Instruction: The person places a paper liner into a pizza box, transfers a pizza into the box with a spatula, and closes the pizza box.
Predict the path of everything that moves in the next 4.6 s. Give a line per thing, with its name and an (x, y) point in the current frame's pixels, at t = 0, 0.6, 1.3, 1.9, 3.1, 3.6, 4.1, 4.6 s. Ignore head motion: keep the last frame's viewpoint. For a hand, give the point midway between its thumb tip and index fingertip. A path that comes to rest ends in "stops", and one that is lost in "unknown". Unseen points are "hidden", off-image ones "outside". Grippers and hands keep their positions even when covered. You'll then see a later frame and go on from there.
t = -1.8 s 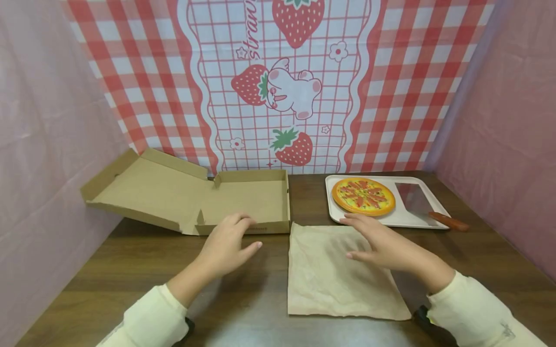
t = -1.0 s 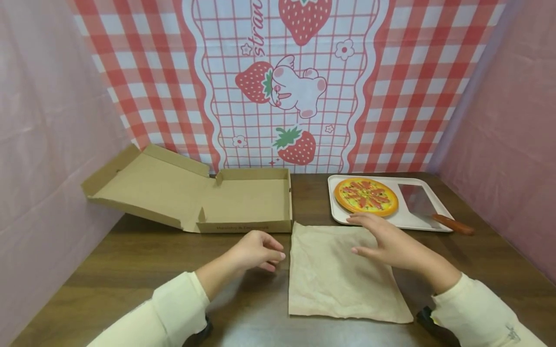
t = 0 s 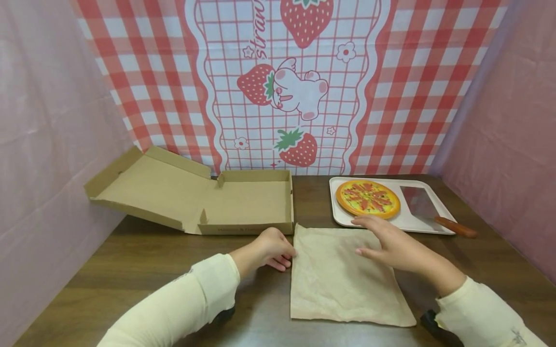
beige paper liner: (344, 273) (343, 267) (322, 241) (307, 217) (294, 205) (283, 200) (263, 187) (255, 184)
left hand: (299, 253) (300, 242) (287, 218) (267, 199) (257, 207) (247, 202) (228, 192) (221, 187)
right hand: (357, 234) (363, 231) (371, 219) (350, 215) (341, 192) (330, 192) (316, 192) (303, 201)

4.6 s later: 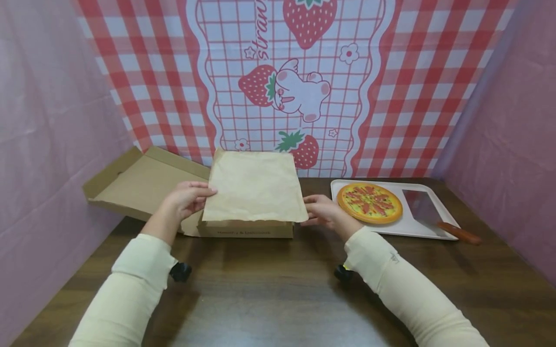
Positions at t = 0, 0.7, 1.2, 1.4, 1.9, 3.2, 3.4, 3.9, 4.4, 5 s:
beige paper liner: (255, 186) (249, 184) (249, 185) (248, 186) (249, 188) (253, 199) (253, 201) stops
left hand: (221, 189) (218, 184) (220, 182) (220, 180) (224, 177) (234, 188) (232, 190) (233, 195) (236, 200) (241, 209)

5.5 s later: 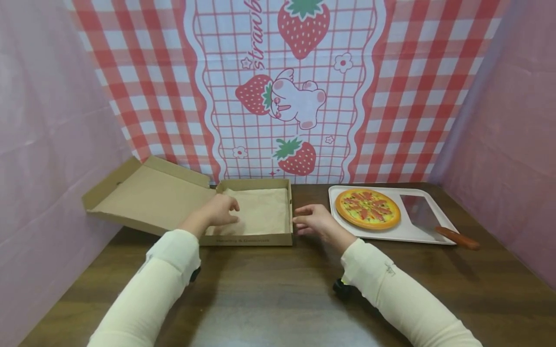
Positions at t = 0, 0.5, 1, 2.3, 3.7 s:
left hand: (245, 214) (249, 214) (252, 217) (281, 238) (323, 244)
right hand: (299, 215) (308, 218) (316, 221) (340, 229) (376, 226)

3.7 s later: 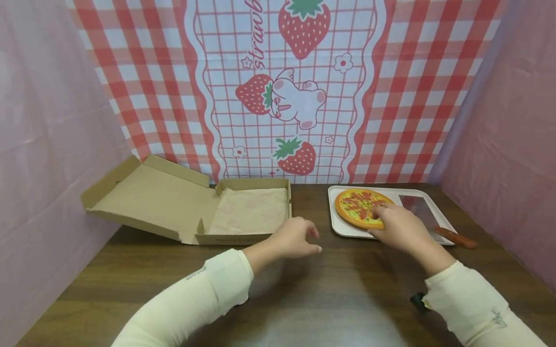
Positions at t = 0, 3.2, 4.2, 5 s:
metal spatula with wooden handle: (434, 226) (447, 221) (457, 239) (428, 233)
left hand: (323, 243) (340, 221) stops
right hand: (375, 226) (490, 239) (513, 242) (470, 239)

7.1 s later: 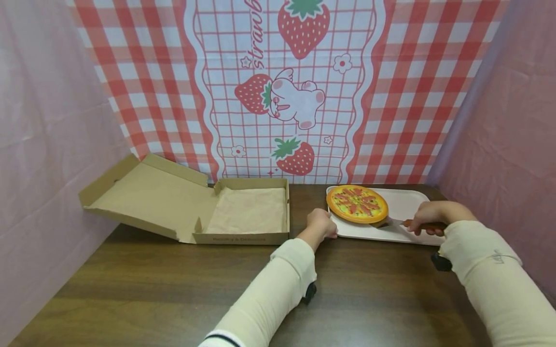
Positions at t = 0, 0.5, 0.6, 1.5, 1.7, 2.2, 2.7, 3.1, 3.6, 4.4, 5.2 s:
toy pizza: (357, 204) (357, 203) (357, 204) (358, 203) (360, 205) (361, 206) (364, 207) (363, 204) (360, 204) (339, 205) (319, 205)
metal spatula with wooden handle: (391, 222) (389, 219) (389, 218) (387, 221) (391, 224) (390, 228) (392, 229) (392, 225) (390, 225) (372, 226) (352, 224)
left hand: (337, 224) (338, 224) (338, 224) (338, 224) (339, 227) (343, 226) (331, 227) (318, 233) (301, 234) (279, 230) (248, 228)
right hand: (414, 232) (405, 228) (404, 228) (405, 234) (409, 238) (410, 242) (409, 243) (409, 240) (409, 240) (390, 240) (370, 237)

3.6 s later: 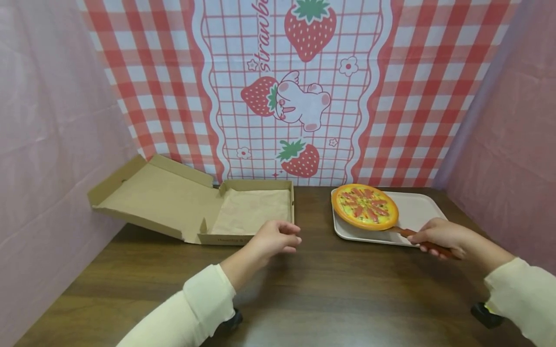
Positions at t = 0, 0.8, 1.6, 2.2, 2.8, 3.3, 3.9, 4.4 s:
toy pizza: (365, 206) (344, 207) (323, 207) (306, 204) (285, 205) (272, 205) (260, 207) (253, 211)
metal spatula with wooden handle: (395, 228) (377, 229) (357, 227) (340, 224) (318, 224) (304, 221) (291, 217) (282, 220)
left hand: (306, 236) (284, 232) (253, 229) (227, 218) (219, 223) stops
right hand: (415, 243) (395, 243) (375, 240) (357, 237) (334, 235) (321, 230) (307, 223) (295, 224)

